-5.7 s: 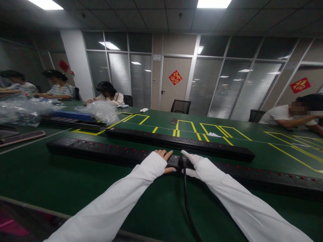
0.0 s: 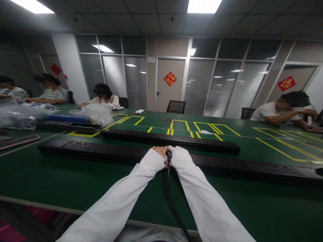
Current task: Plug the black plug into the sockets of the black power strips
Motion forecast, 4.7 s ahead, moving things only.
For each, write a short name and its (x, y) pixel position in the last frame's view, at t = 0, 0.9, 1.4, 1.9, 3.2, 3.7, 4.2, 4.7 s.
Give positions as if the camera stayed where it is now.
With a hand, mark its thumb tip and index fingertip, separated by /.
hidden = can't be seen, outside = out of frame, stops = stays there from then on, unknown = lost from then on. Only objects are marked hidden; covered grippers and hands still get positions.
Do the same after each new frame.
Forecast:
left hand: (169, 164)/(167, 147) (170, 164)/(167, 148) (171, 165)/(167, 147) (170, 163)/(167, 152) (171, 163)/(167, 152) (171, 161)/(167, 154) (168, 156)/(168, 150) (168, 157)/(169, 151)

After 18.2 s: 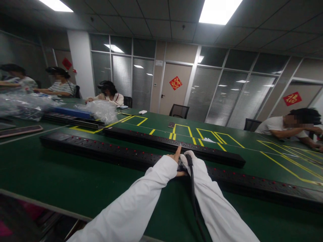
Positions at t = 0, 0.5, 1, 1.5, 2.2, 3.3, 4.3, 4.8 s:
black plug with cord: (188, 159) (196, 160) (193, 162) (192, 166) stops
left hand: (185, 173)/(179, 145) (186, 173)/(182, 155) (186, 173)/(182, 160) stops
right hand: (183, 156)/(186, 155) (189, 157)/(192, 159) (186, 157)/(191, 158) (186, 161)/(190, 162) stops

